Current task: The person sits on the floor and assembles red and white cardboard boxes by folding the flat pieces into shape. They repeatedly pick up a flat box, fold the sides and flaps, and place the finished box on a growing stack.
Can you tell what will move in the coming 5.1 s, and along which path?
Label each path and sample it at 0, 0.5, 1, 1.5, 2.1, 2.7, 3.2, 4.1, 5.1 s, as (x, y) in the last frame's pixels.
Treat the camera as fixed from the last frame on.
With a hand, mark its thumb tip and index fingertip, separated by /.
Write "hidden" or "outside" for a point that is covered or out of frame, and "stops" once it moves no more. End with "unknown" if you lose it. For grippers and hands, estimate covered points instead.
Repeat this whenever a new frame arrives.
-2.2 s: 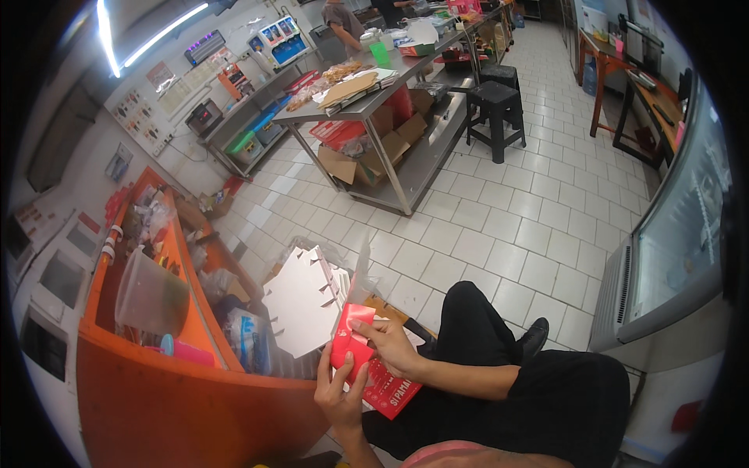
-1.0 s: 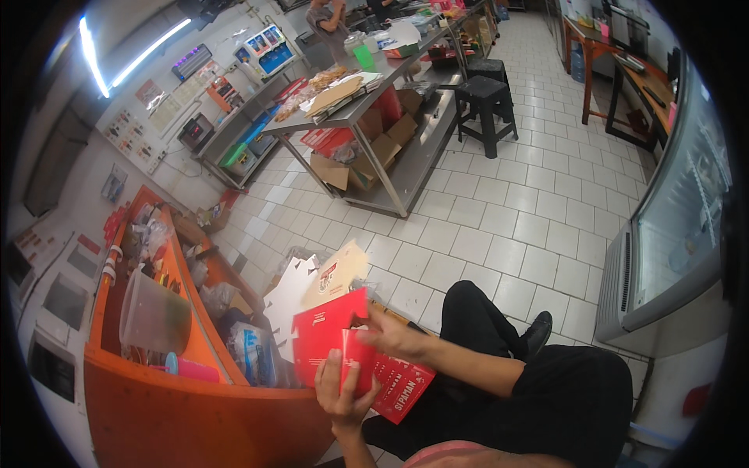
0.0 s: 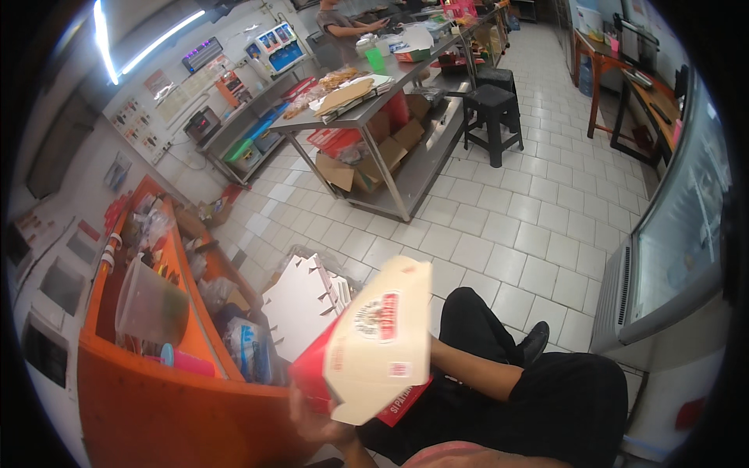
red and white cardboard box: (363, 345) (324, 362) (312, 350) (329, 350) (325, 393) (339, 344) (355, 323) (364, 325) (347, 353)
left hand: (336, 392)/(301, 392) (286, 404)/(276, 397) (279, 395)/(273, 387) (314, 391)/(293, 394) (337, 380)/(330, 368) (354, 356)/(344, 348) (368, 359)/(364, 348) (373, 362)/(353, 344) (338, 365)/(313, 348)
right hand: (369, 320)/(378, 287) (355, 350)/(343, 334) (368, 365)/(361, 362) (368, 343)/(366, 343) (375, 328)/(372, 331) (365, 323)/(370, 321) (367, 316)/(361, 309) (375, 314)/(360, 328) (378, 338)/(374, 331)

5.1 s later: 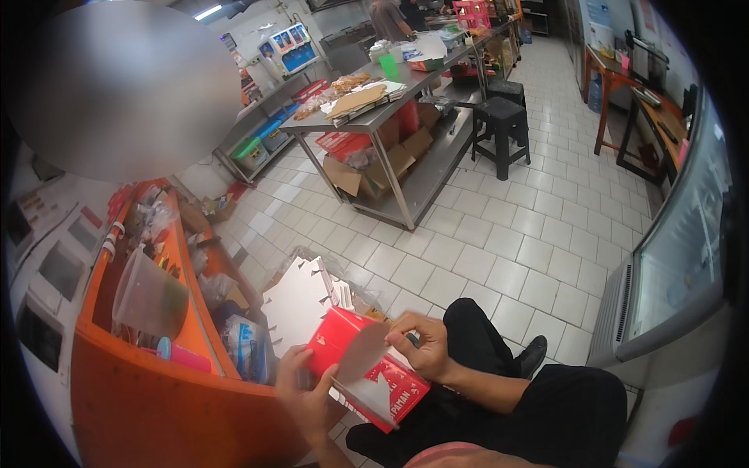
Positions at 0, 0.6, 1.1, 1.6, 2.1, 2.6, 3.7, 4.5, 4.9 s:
red and white cardboard box: (349, 357) (351, 344) (316, 360) (337, 356) (341, 358) (339, 358) (351, 361) stops
left hand: (339, 369)/(315, 351) (364, 394)/(323, 371) (321, 391)/(294, 373) (332, 374)/(333, 370) (328, 373)/(346, 382) (325, 378)/(339, 385) (339, 390)/(344, 390) (344, 387)/(348, 385) (344, 380)/(342, 374)
right hand: (381, 344)/(377, 337) (398, 313)/(379, 299) (370, 368)/(330, 311) (356, 345)/(352, 336) (355, 348)/(363, 348) (350, 350)/(359, 340) (372, 351)/(385, 352) (376, 349)/(387, 348) (371, 348)/(366, 339)

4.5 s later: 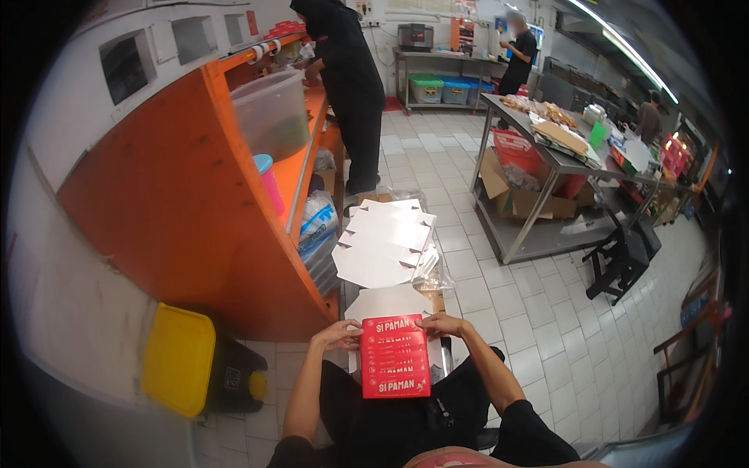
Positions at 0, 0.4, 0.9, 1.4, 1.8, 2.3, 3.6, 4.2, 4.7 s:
left hand: (362, 327)/(364, 328) (368, 323)/(368, 316) (362, 322)/(364, 329) (361, 322)/(368, 331) (351, 323)/(348, 315) (344, 356)/(334, 342) (351, 367)/(346, 353) (407, 390)/(401, 364) (410, 378)/(402, 352)
right hand: (417, 324)/(423, 331) (415, 320)/(414, 309) (422, 316)/(414, 319) (424, 316)/(412, 319) (419, 301)/(419, 301) (377, 281)/(387, 269) (369, 294)/(368, 278) (374, 276)/(375, 270) (402, 318)/(403, 310)

